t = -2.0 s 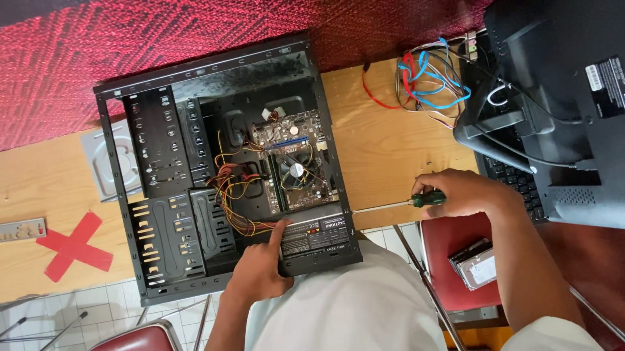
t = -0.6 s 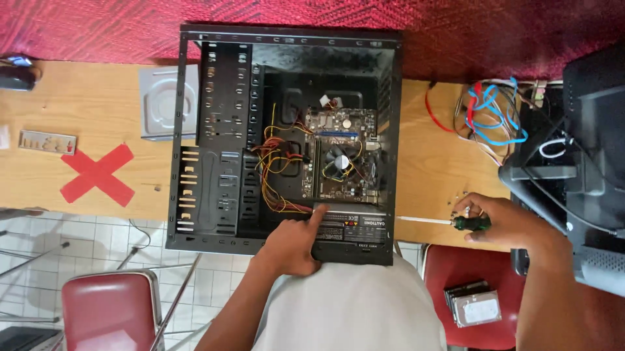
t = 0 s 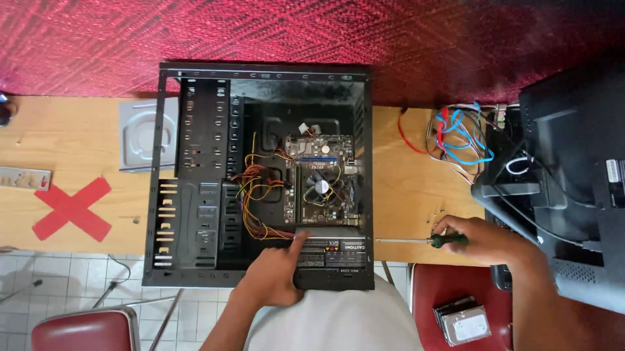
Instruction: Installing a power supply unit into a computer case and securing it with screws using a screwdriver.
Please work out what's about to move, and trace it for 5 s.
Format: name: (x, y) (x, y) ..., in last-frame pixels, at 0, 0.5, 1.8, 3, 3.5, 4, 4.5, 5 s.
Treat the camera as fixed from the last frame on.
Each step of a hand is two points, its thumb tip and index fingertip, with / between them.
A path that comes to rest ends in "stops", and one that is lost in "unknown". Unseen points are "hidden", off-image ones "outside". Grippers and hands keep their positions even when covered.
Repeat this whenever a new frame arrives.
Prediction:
right hand: (448, 252)/(437, 240) (449, 245)/(440, 239) (444, 262)/(431, 231) (440, 256)/(433, 243) (441, 252)/(427, 246) (446, 270)/(438, 247) (450, 255)/(443, 253) (445, 269)/(444, 247)

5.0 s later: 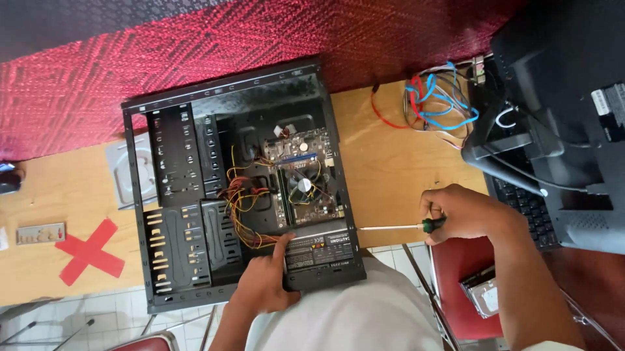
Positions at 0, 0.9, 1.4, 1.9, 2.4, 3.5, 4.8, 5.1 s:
right hand: (430, 243)/(427, 220) (436, 239)/(426, 215) (436, 226)/(428, 211) (450, 238)/(426, 209) (444, 223)/(429, 208) (466, 212)/(462, 198) (449, 231)/(440, 211) (446, 229)/(437, 219)

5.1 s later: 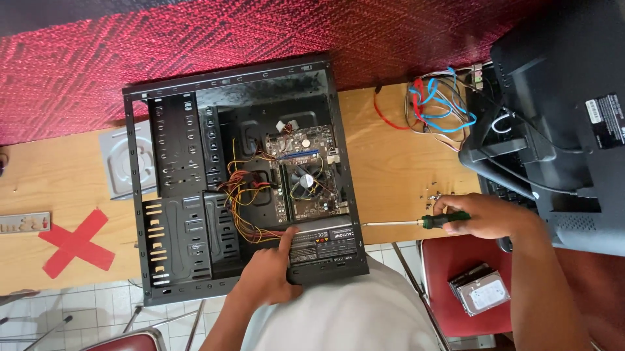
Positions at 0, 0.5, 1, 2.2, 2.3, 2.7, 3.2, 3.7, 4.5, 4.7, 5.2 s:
right hand: (446, 227)/(436, 218) (439, 218)/(436, 219) (440, 234)/(437, 217) (441, 227)/(436, 210) (438, 226)/(435, 209) (434, 221)/(427, 218) (436, 231)/(423, 198) (433, 222)/(429, 204) (442, 230)/(430, 200) (440, 221)/(432, 205) (439, 235)/(426, 202)

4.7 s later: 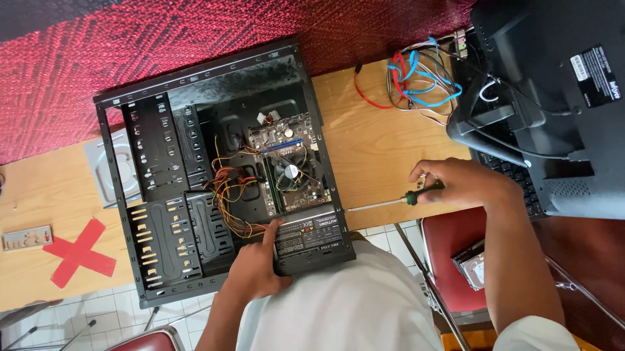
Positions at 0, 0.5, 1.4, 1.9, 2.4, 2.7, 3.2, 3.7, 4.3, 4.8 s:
green-handled screwdriver: (398, 200) (397, 200) (398, 199) (398, 198) (411, 201) (460, 188) (466, 170) (443, 171) (420, 170) (440, 166)
left hand: (289, 279)/(280, 220) (290, 278)/(280, 219) (289, 278)/(281, 220) (289, 278)/(279, 219) (290, 279)/(280, 219) (293, 276)/(281, 219) (282, 244)/(267, 213) (289, 269)/(279, 216) (293, 269)/(278, 215) (258, 236)/(244, 206)
right hand: (423, 199)/(414, 184) (423, 214)/(409, 181) (425, 211)/(409, 182) (425, 202)/(420, 190) (433, 190)/(428, 194) (482, 172)/(472, 180) (437, 191)/(445, 191) (424, 192)/(430, 188) (420, 186)/(427, 185) (415, 176)/(426, 181)

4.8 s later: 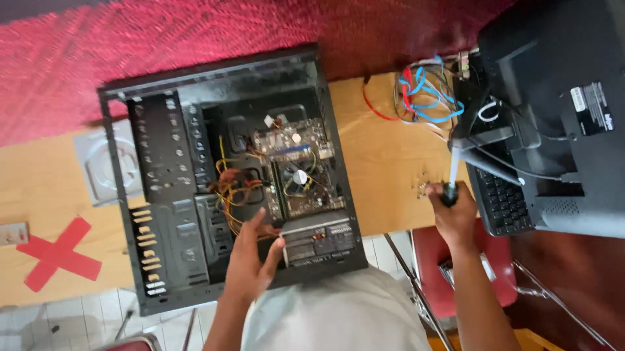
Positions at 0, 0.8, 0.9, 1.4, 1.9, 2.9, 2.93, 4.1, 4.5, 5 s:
green-handled screwdriver: (452, 181) (265, 250) (252, 248) (260, 277) (238, 298) (275, 298) (279, 298) (429, 204) (423, 224) (416, 249)
small silver screw: hidden hidden hidden (135, 297) (158, 294) (204, 292) (209, 290) (411, 164) (396, 190) (373, 249)
left hand: (281, 245)/(264, 213) (203, 312)/(202, 300) (184, 312)/(185, 300) (129, 306)/(135, 292) (115, 319)/(126, 304) (169, 310)/(181, 295) (174, 309)/(185, 294) (324, 277)/(272, 228) (326, 275)/(283, 231) (329, 269)/(288, 227)
right hand: (428, 190)/(437, 195) (239, 283)/(257, 274) (239, 275)/(244, 268) (266, 293)/(268, 264) (243, 317)/(247, 284) (275, 322)/(284, 295) (279, 320)/(288, 295) (434, 218)/(418, 211) (427, 234)/(417, 226) (420, 248)/(415, 244)

